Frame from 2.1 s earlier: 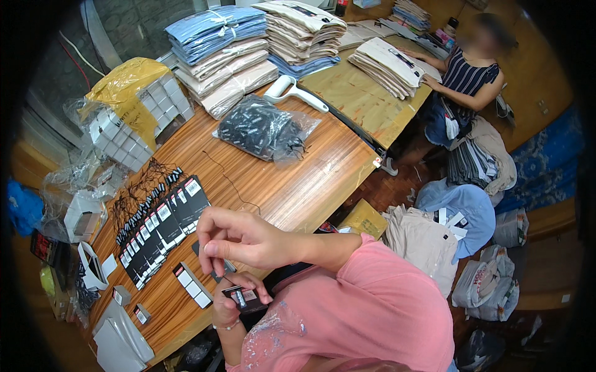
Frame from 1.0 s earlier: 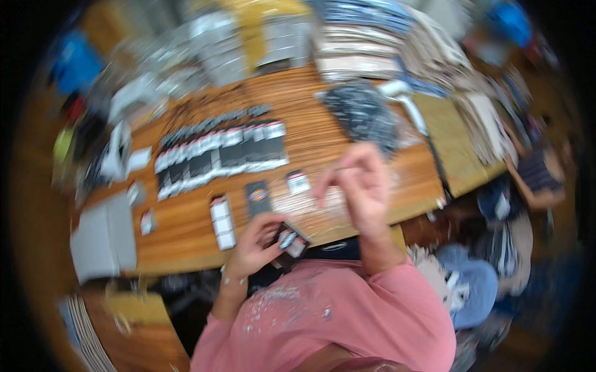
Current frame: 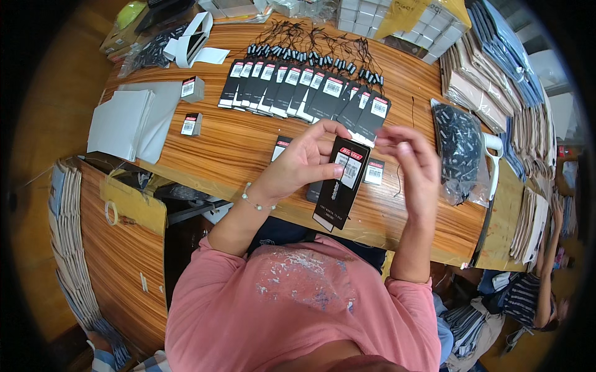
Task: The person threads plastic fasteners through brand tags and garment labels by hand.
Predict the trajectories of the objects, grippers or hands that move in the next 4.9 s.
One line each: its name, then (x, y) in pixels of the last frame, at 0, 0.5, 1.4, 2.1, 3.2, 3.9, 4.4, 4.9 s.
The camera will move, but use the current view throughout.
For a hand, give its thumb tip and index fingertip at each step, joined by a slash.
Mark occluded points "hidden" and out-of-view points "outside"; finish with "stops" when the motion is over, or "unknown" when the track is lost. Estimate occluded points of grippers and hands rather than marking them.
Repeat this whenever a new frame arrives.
black hang tag set with barcode: (341, 184) (345, 187) (356, 117) (364, 140) (357, 155) (360, 137) (355, 134) (362, 166)
black string fastener with plastic seal: (336, 190) (348, 192) (367, 101) (378, 130) (367, 146) (369, 120) (353, 87) (367, 130)
left hand: (343, 170)/(347, 137) (352, 178)/(358, 145) (359, 114)/(368, 90) (366, 137)/(379, 112) (363, 148)/(380, 131) (367, 128)/(367, 112) (352, 96)/(356, 77) (366, 134)/(371, 122)
right hand: (398, 145)/(389, 132) (383, 148)/(379, 143) (432, 83)/(434, 78) (424, 81)/(425, 78) (416, 92)/(419, 82) (459, 117)/(462, 98) (430, 108)/(437, 97) (395, 108)/(403, 89)

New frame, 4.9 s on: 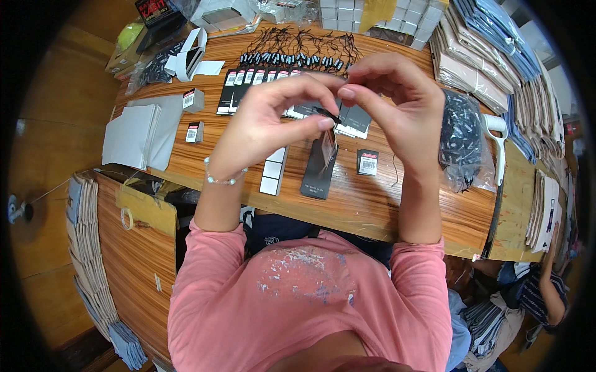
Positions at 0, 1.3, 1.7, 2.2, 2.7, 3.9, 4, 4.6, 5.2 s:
black hang tag set with barcode: (327, 149) (328, 123) (336, 77) (328, 96) (330, 105) (325, 137) (330, 131) (331, 123) (333, 101)
black string fastener with plastic seal: (327, 114) (327, 88) (302, 63) (293, 56) (316, 62) (320, 98) (320, 99) (316, 85) (342, 49)
left hand: (327, 118)/(331, 106) (322, 94)/(327, 76) (303, 70)/(301, 56) (294, 58)/(293, 52) (317, 68)/(311, 50) (318, 97)/(321, 83) (318, 99)/(322, 84) (314, 90)/(317, 70) (323, 79)/(312, 56)
right hand: (352, 88)/(356, 69) (345, 70)/(333, 62) (404, 47)/(395, 38) (372, 56)/(359, 45) (339, 77)/(337, 69) (338, 114)/(337, 89) (338, 115)/(337, 91) (348, 94)/(341, 83) (347, 58)/(340, 61)

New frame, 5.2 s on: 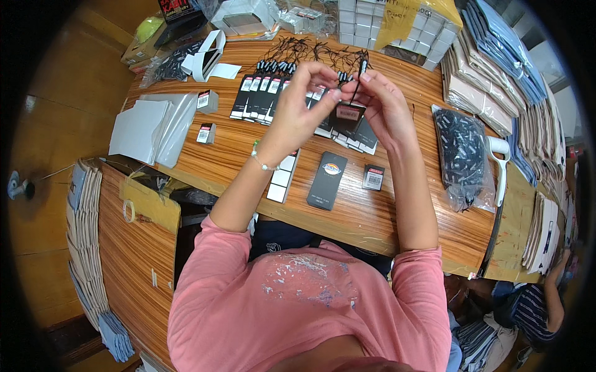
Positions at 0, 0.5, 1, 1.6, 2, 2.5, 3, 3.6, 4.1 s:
black hang tag set with barcode: (347, 116) (327, 104) (341, 108) stops
black string fastener with plastic seal: (363, 68) (355, 50) (367, 60) (361, 71) (354, 81) hidden hidden hidden hidden
black brand hang tag: (327, 180) (327, 180) (327, 180) (327, 180) (327, 180) (327, 180) (326, 180) (351, 199) (342, 182)
small barcode label: (373, 177) (373, 177) (373, 177) (373, 177) (373, 177) (373, 177) (376, 177) (357, 194) (334, 169)
left hand: (341, 94)/(333, 71) (324, 78)/(325, 71) (347, 88)/(348, 80) (344, 98)/(342, 86) (343, 97)/(340, 84) (329, 175)/(333, 148) (328, 172)/(327, 149) (342, 185)/(341, 172) (320, 157)/(322, 143)
right hand: (366, 76)/(358, 79) (361, 34)/(352, 28) (367, 43)/(358, 39) (361, 54)/(356, 56) (375, 53)/(371, 50) (387, 174)/(392, 158) (381, 180)/(386, 169) (362, 193)/(369, 179) (463, 207)/(466, 205)

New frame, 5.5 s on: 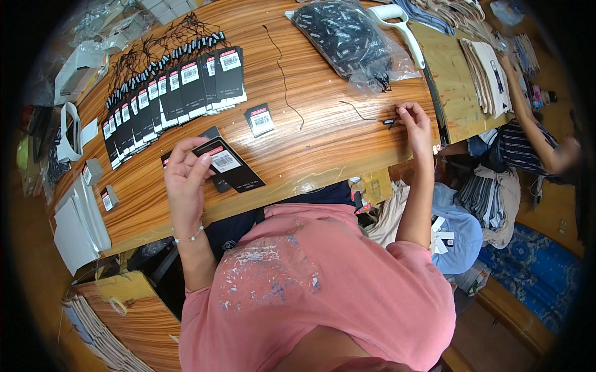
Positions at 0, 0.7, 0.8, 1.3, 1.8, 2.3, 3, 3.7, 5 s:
black brand hang tag: (230, 166) (243, 175) (243, 174) (268, 157) (262, 153) (264, 146) (267, 145) (268, 134) (230, 159)
small barcode label: (222, 159) (236, 168) (236, 166) (265, 149) (259, 150) (260, 148) (263, 148) hidden (216, 155)
black string fastener with plastic seal: (388, 122) (387, 121) (385, 120) (303, 148) (282, 151) (289, 151) (280, 145) hidden (217, 155)
left hand: (206, 157)/(202, 140) (222, 163)/(219, 147) (222, 162)/(219, 146) (257, 146)/(254, 132) (252, 150)/(251, 135) (258, 156)/(255, 142) (262, 157)/(259, 146) (264, 158)/(262, 146) (221, 151)/(208, 125)
right hand: (402, 108)/(401, 107) (345, 105)/(348, 104) (340, 107)/(342, 106) (315, 146)/(316, 143) (279, 152)/(281, 146) (277, 146)/(282, 141) (281, 147)/(288, 143) (276, 139)/(285, 121) (233, 42)/(223, 9)

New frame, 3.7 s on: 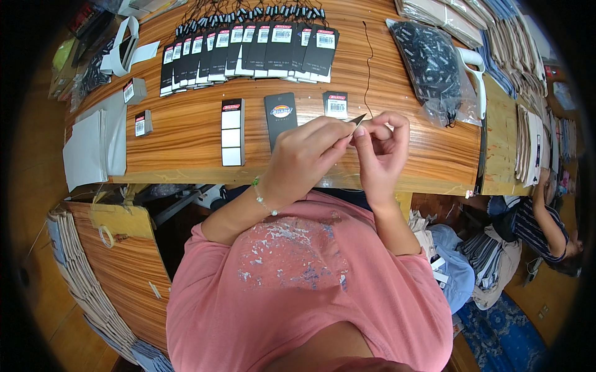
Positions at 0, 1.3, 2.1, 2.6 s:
black brand hang tag: (356, 122) (332, 128) (322, 90) (301, 111)
black string fastener with plastic seal: hidden (332, 119) (321, 94) (321, 93)
narrow tag with white squares: (231, 132) (231, 132) (227, 131) (219, 123)
left hand: (346, 142)/(349, 130) (311, 118)/(310, 88) (223, 113)/(219, 102) (211, 101)/(208, 89)
right hand: (359, 130)/(374, 117) (406, 35)/(403, 3) (388, 38)/(375, 18) (328, 66)/(328, 54)

